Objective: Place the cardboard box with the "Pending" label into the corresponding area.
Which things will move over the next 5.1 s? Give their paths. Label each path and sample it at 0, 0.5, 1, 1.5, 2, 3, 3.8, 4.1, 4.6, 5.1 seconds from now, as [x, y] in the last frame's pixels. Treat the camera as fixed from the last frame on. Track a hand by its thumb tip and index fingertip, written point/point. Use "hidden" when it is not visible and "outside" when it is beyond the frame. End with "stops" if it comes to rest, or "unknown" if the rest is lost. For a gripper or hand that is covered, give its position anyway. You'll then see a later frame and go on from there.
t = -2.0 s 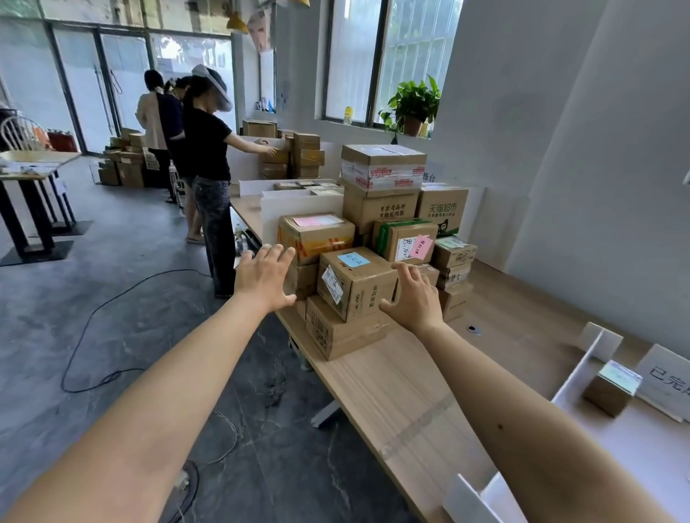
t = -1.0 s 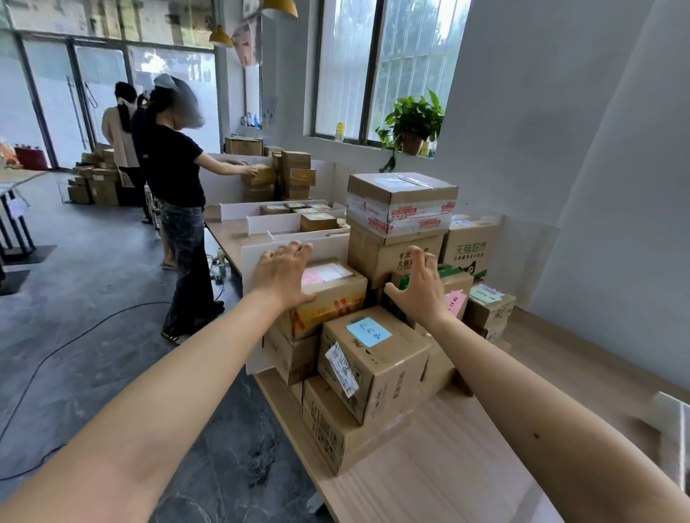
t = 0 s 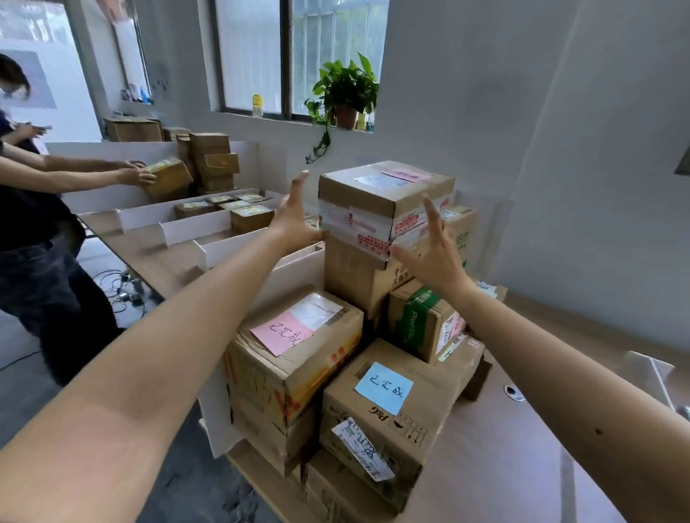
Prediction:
cardboard box with red-and-white tape and pink Pending label: [385, 206] [380, 209] [385, 207] [462, 193] outside hidden hidden hidden hidden hidden
left hand: [335, 233]/[308, 172] [336, 218]/[341, 165] [347, 216]/[356, 168] [415, 238]/[413, 172] [664, 393]/[653, 286] unknown
right hand: [386, 249]/[423, 196] [379, 235]/[425, 190] [383, 234]/[418, 193] [465, 253]/[510, 206] outside unknown

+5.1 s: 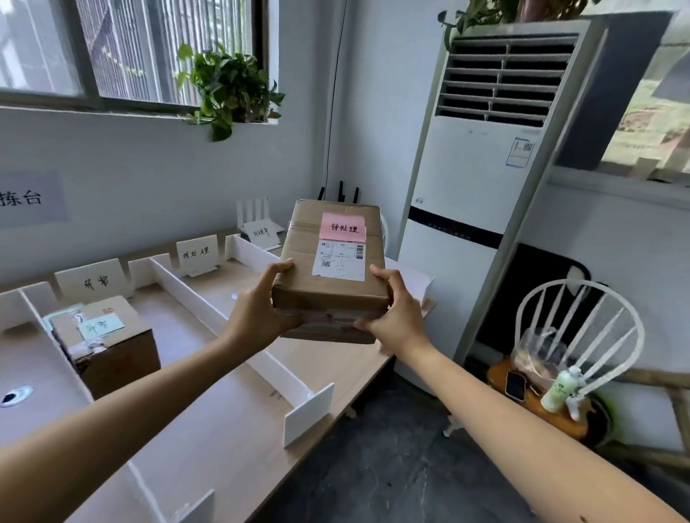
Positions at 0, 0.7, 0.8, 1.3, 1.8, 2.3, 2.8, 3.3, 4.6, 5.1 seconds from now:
cardboard box with red-and-white tape and pink Pending label: [332, 270] [360, 278] [361, 276] [357, 249] [330, 232] [295, 235] [271, 240] [263, 264] [230, 270] [219, 266]
left hand: [305, 321]/[291, 264] [338, 324]/[324, 276] [337, 321]/[325, 275] [337, 285]/[326, 248] [315, 265]/[304, 234] [286, 269]/[270, 240] [267, 269]/[248, 247] [262, 291]/[243, 276] [230, 302]/[213, 288] [219, 294]/[202, 281]
right hand: [354, 323]/[368, 272] [378, 322]/[390, 280] [378, 319]/[390, 278] [373, 285]/[381, 251] [351, 262]/[351, 232] [320, 260]/[314, 234] [297, 258]/[285, 238] [288, 279]/[274, 265] [263, 288]/[245, 278] [251, 284]/[233, 273]

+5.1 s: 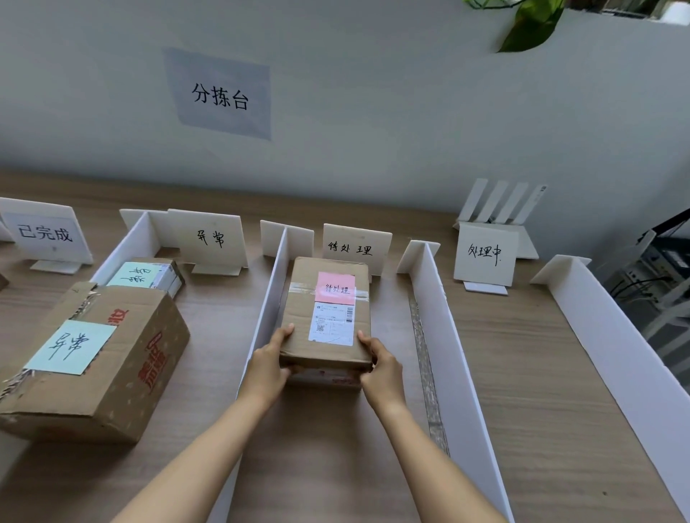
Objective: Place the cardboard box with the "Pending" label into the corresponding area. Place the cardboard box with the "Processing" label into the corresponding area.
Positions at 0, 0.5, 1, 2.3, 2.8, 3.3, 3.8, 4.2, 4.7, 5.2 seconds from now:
cardboard box with red-and-white tape and pink Pending label: [327, 319] [326, 315] [315, 329] hidden hidden hidden hidden hidden hidden hidden
left hand: [297, 369]/[290, 326] [289, 367]/[287, 317] [206, 408]/[196, 345] unknown
right hand: [368, 380]/[354, 337] [366, 370]/[355, 329] [303, 386]/[302, 360] unknown

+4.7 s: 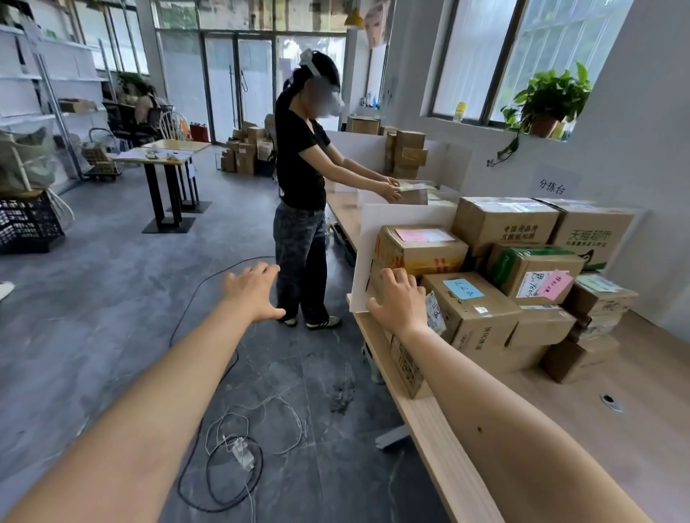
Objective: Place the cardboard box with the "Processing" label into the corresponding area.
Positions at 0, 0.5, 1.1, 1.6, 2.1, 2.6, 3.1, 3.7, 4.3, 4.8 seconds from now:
narrow cardboard box with pink Processing label: [505, 224] [505, 224] [505, 224] [505, 224] [505, 224] [504, 221] [500, 212] [520, 194] [537, 176] [549, 185]
left hand: [287, 308]/[277, 261] [306, 283]/[298, 244] [364, 228]/[372, 207] [443, 216]/[446, 196] [463, 219]/[475, 186] [469, 219]/[481, 195] [472, 211]/[479, 191] [492, 181]/[513, 153] [512, 198]/[542, 170] [512, 212]/[540, 183]
right hand: [373, 295]/[383, 275] [378, 280]/[388, 260] [414, 219]/[431, 206] [475, 209]/[496, 206] [477, 217]/[510, 203] [473, 220]/[501, 208] [472, 207]/[502, 205] [507, 186]/[540, 191] [529, 165]/[522, 187] [521, 178]/[538, 197]

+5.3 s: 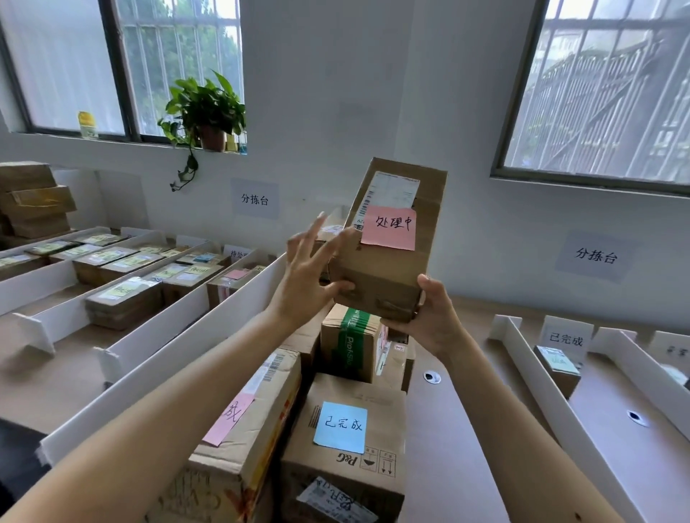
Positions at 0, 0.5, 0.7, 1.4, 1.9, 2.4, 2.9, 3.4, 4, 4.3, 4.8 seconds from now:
narrow cardboard box with pink Processing label: [388, 237] [445, 266] [498, 274] outside outside outside outside outside outside outside outside
left hand: [351, 281]/[347, 226] [421, 321]/[414, 252] [473, 329]/[470, 257] outside outside outside outside outside outside outside outside
right hand: [409, 275]/[393, 266] [486, 291]/[467, 290] [545, 295]/[541, 280] outside outside outside outside outside outside outside outside

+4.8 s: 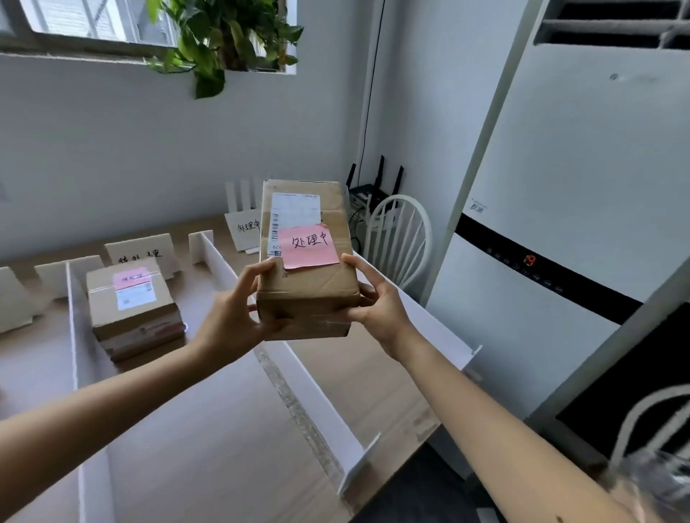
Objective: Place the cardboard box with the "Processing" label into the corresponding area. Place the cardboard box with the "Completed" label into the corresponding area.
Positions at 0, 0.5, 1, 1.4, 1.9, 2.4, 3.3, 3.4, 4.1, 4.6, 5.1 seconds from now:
narrow cardboard box with pink Processing label: [307, 259] [337, 255] [344, 254] [341, 279] [324, 307] [308, 301] [265, 266] stops
left hand: [288, 322]/[276, 260] [327, 307]/[317, 254] [350, 295]/[335, 254] [353, 313]/[337, 278] [336, 338]/[317, 310] [322, 325]/[297, 306] [270, 282]/[251, 266] [268, 281]/[249, 265] [255, 277]/[244, 255] [203, 330]/[168, 311] outside
right hand: [335, 316]/[339, 257] [367, 297]/[369, 250] [385, 279]/[375, 241] [383, 296]/[367, 265] [360, 322]/[344, 294] [339, 325]/[329, 297] [290, 284]/[281, 261] [290, 282]/[279, 258] [292, 264]/[270, 249] [248, 274]/[241, 263] [150, 471]/[90, 454]

